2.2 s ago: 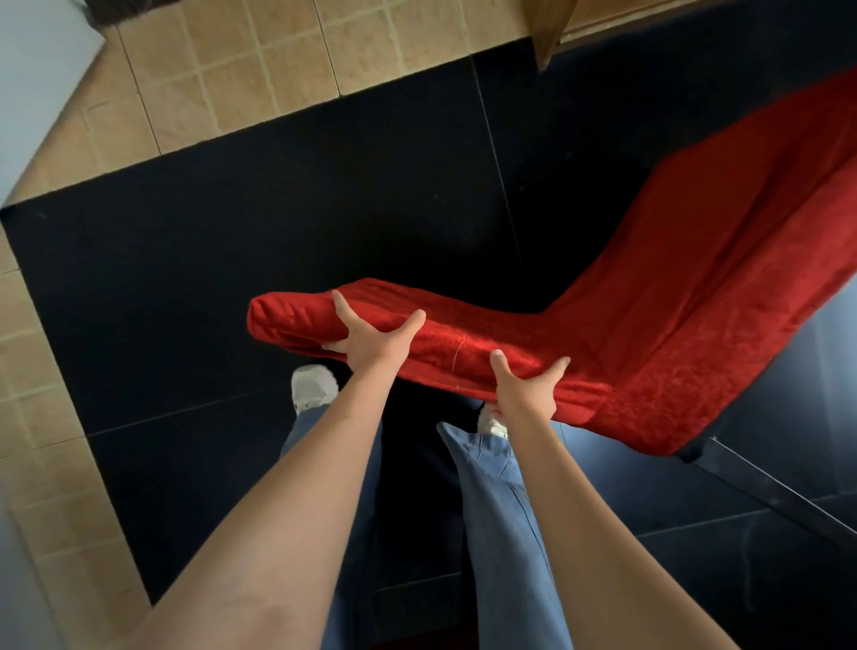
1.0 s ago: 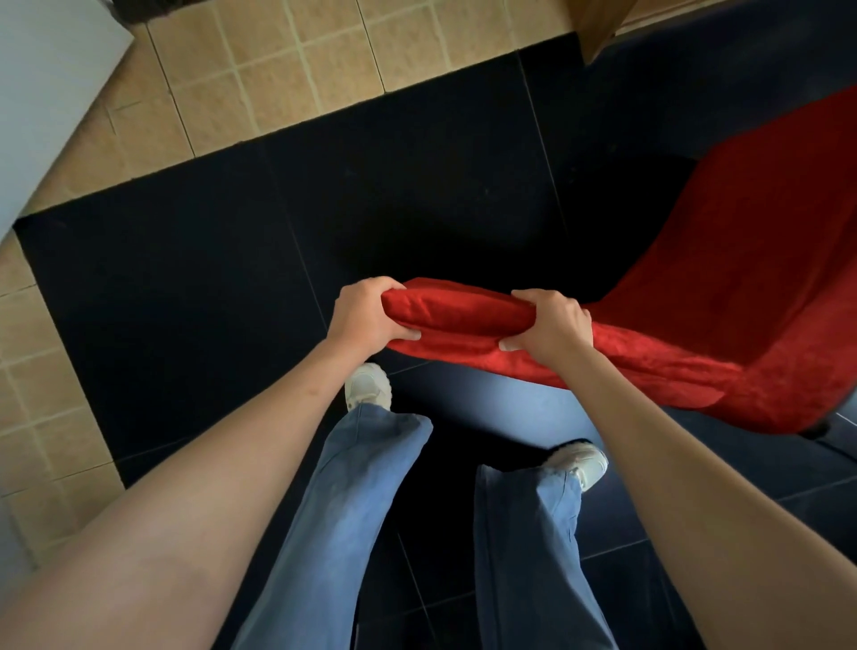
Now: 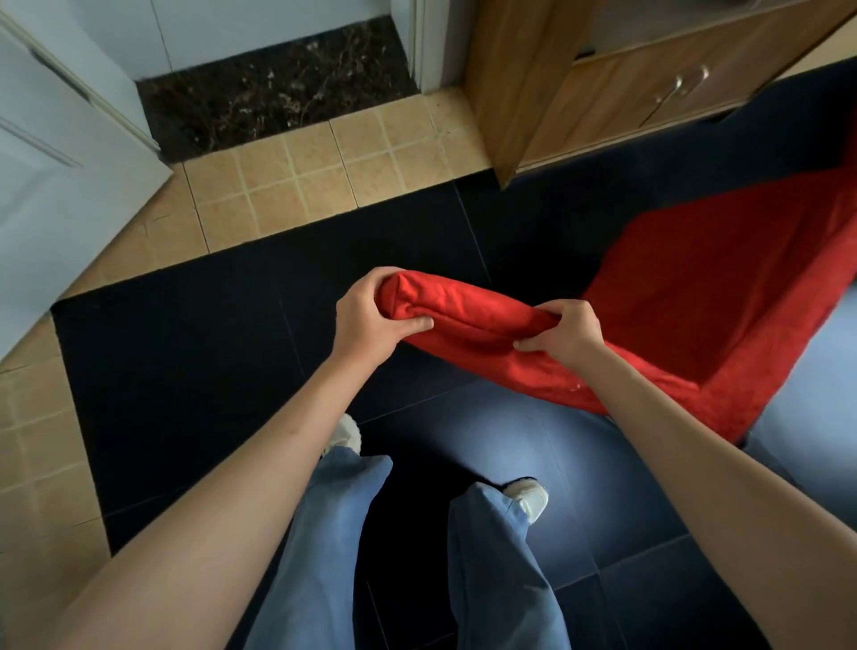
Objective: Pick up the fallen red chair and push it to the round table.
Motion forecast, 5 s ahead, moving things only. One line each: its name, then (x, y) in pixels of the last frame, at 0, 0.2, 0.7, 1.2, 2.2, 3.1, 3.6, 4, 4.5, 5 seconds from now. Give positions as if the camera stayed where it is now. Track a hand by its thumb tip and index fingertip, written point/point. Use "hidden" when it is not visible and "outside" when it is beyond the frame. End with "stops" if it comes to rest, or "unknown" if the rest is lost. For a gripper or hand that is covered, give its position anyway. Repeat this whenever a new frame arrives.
red chair with loose fabric cover: (629, 342) (683, 342) (828, 381) outside outside outside outside outside outside outside
left hand: (433, 325)/(408, 277) (454, 346)/(441, 264) (547, 350)/(535, 301) (635, 411)/(627, 327) outside outside outside outside outside outside
right hand: (510, 348)/(525, 313) (561, 351)/(575, 315) (666, 383)/(680, 338) (787, 442)/(800, 390) outside unknown

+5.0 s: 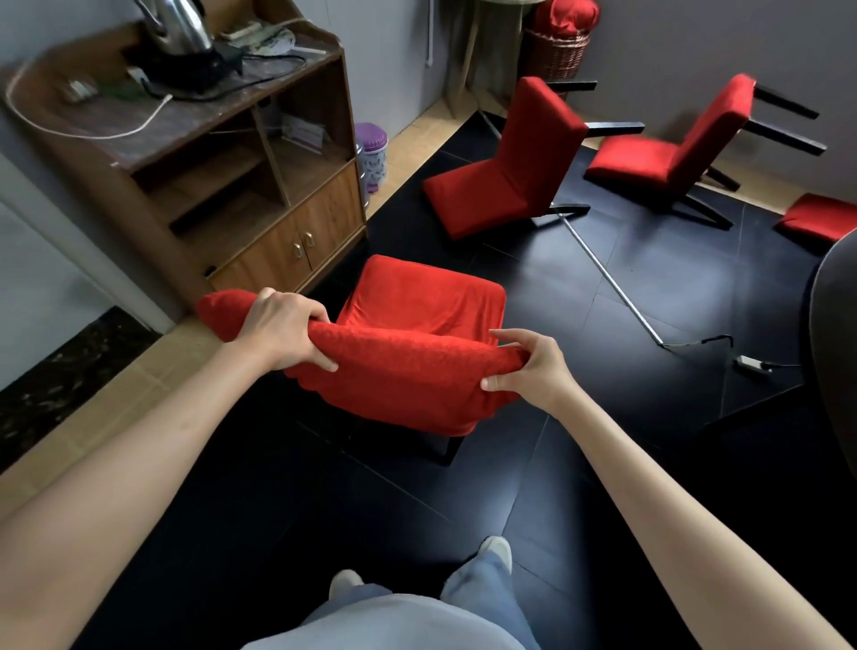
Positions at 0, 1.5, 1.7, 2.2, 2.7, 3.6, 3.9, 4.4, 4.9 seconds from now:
red chair with loose fabric cover: (402, 348) (303, 417) (303, 417) (303, 417) (303, 417) (303, 417) hidden hidden hidden
left hand: (344, 367)/(328, 330) (439, 287)/(436, 253) (507, 249)/(498, 223) (528, 171)/(517, 153) (528, 115)/(518, 102) (490, 128)/(475, 125) (481, 162)/(467, 160) (481, 213)/(462, 210) (479, 219)/(458, 226)
right hand: (479, 390)/(487, 335) (534, 289)/(543, 250) (585, 249)/(592, 219) (589, 165)/(596, 149) (572, 115)/(580, 109) (518, 122)/(526, 123) (504, 159)/(512, 157) (501, 204)/(518, 199) (499, 212)/(527, 211)

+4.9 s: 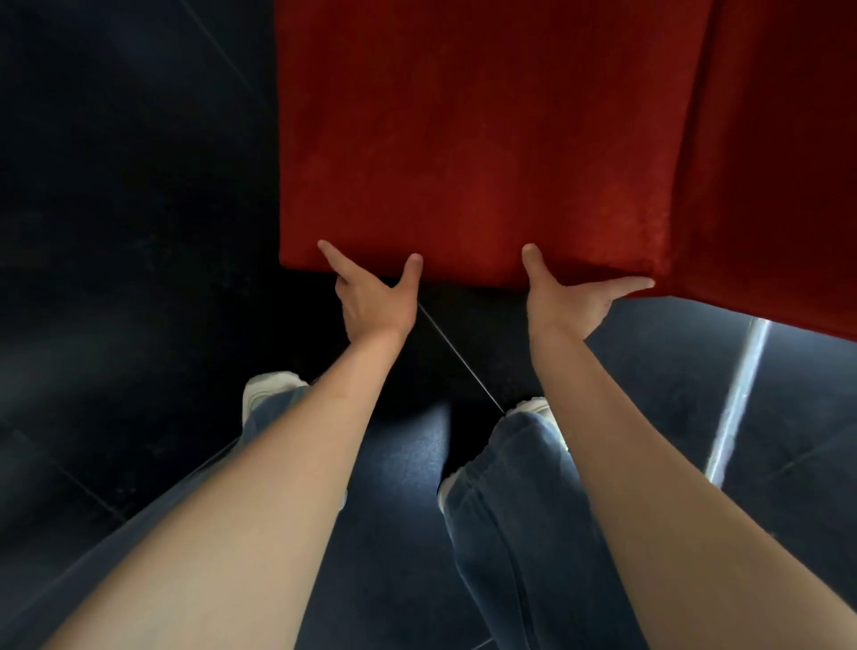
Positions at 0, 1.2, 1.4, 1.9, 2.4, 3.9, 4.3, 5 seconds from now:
red chair with black legs: (629, 147) (629, 147) (629, 147) (623, 149) (662, 111) (565, 338) (368, 559) outside
left hand: (416, 251)/(317, 241) (430, 222)/(332, 251) (429, 221)/(324, 264) (428, 220)/(330, 265) (422, 195)/(312, 248) (281, 381)/(154, 453) (223, 449)/(102, 506) (138, 483)/(22, 535)
right hand: (528, 242)/(644, 287) (524, 224)/(638, 296) (525, 220)/(640, 293) (525, 218)/(639, 290) (537, 186)/(652, 270) (445, 374)/(617, 473) (376, 455)/(536, 549) (279, 490)/(435, 574)

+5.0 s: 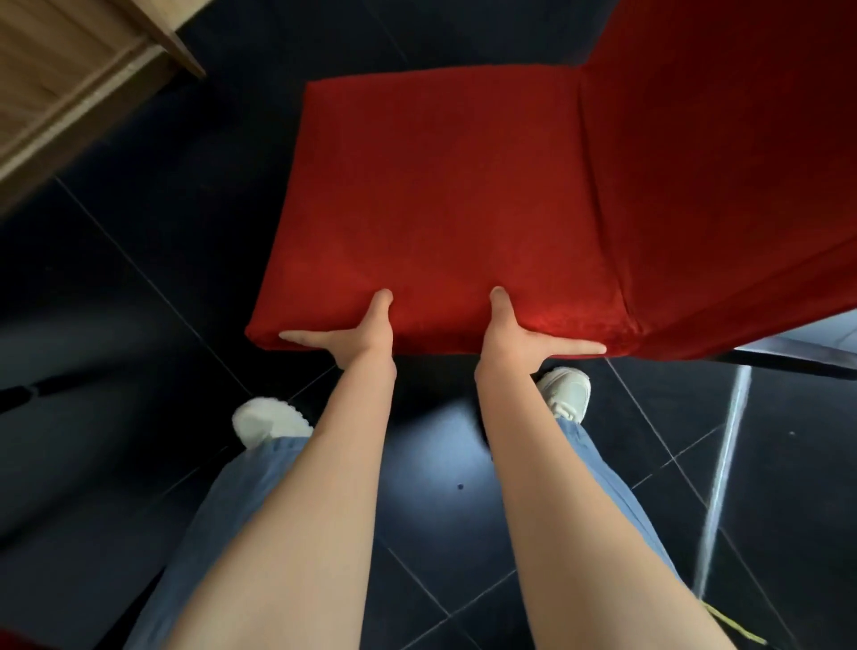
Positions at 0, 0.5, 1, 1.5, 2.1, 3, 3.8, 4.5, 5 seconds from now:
red chair with black legs: (596, 208) (527, 295) (502, 272) (526, 206) (550, 95) outside outside outside (479, 4)
left hand: (389, 290)/(290, 339) (305, 368)/(187, 427) (249, 358)/(113, 433) (226, 275)/(65, 363) (230, 138)/(32, 215) (208, 17)/outside (207, 41)/(9, 81) (154, 182)/(89, 44) (127, 189)/(59, 71)
right hand: (494, 284)/(592, 349) (423, 369)/(536, 437) (387, 349)/(529, 426) (381, 267)/(550, 335) (390, 135)/(575, 176) (380, 20)/(577, 58) (390, 50)/(559, 26) (257, 193)/(258, 31) (263, 175)/(292, 59)

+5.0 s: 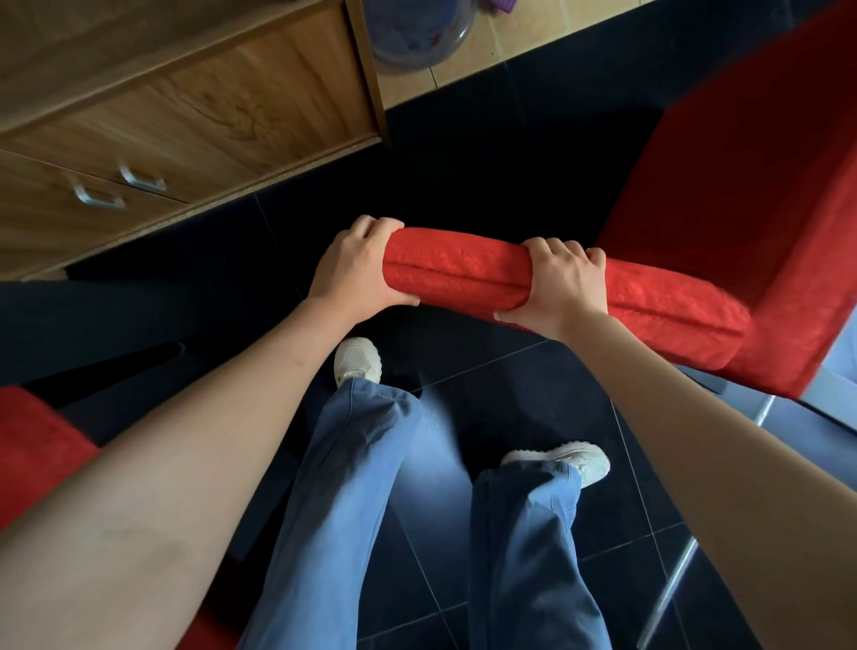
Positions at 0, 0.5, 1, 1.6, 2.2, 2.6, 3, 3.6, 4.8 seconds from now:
red chair with black legs: (656, 275) (680, 269) (714, 260) (831, 234) outside outside outside hidden hidden
left hand: (420, 305)/(400, 227) (427, 296)/(404, 222) (425, 274)/(401, 214) (475, 252)/(426, 156) (702, 261)/(757, 43) (806, 270)/outside outside unknown
right hand: (493, 312)/(527, 248) (517, 305)/(547, 268) (543, 295)/(574, 257) (627, 284)/(681, 239) (841, 322)/outside outside outside outside unknown

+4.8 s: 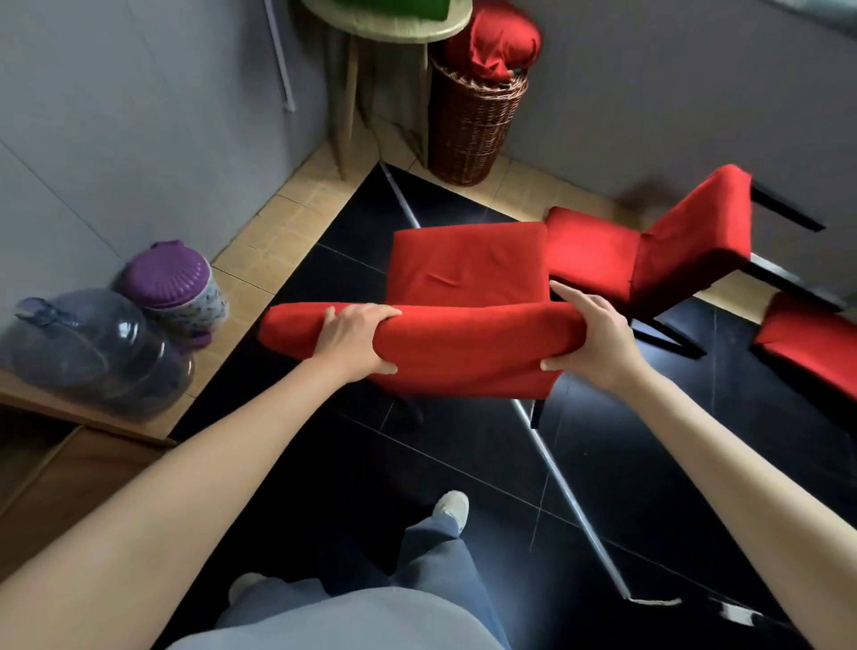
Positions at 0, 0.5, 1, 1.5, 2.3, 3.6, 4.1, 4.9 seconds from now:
red chair with black legs: (455, 322) (470, 318) (460, 310) (451, 307) (426, 308) (385, 294) (379, 299) (319, 319)
left hand: (399, 371)/(398, 311) (399, 353)/(401, 309) (388, 353)/(379, 300) (399, 370)/(377, 332) (345, 355)/(329, 313) (309, 336)/(292, 296) (327, 342)/(318, 279) (559, 277)/(552, 228)
right hand: (540, 368)/(549, 282) (537, 372)/(547, 314) (527, 370)/(540, 309) (542, 371)/(552, 312) (489, 370)/(508, 314) (446, 361)/(466, 304) (448, 370)/(474, 306) (646, 325)/(685, 275)

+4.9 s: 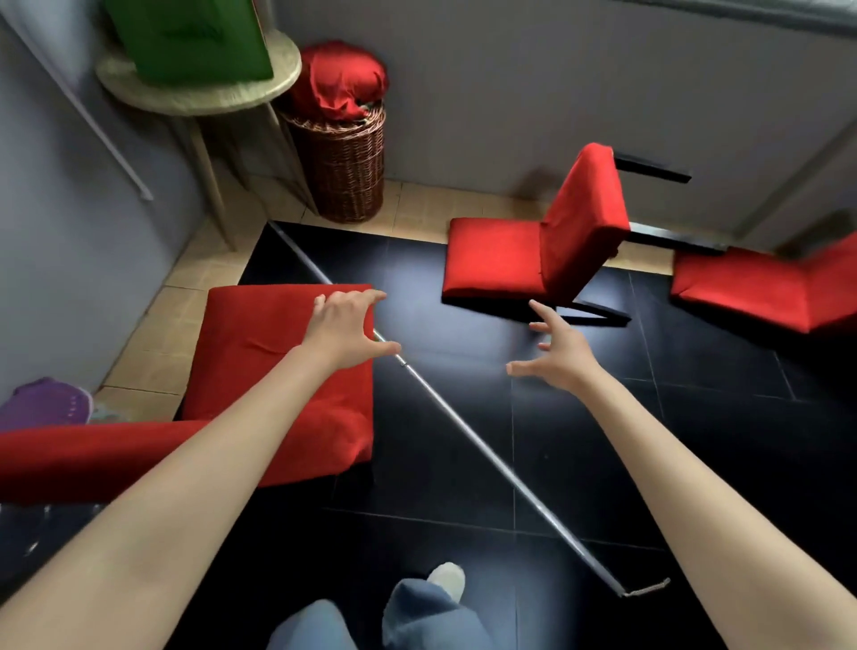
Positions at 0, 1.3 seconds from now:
left hand: (399, 344)/(383, 292) (508, 200)/(488, 187)
right hand: (503, 367)/(530, 300) (545, 211)/(564, 211)

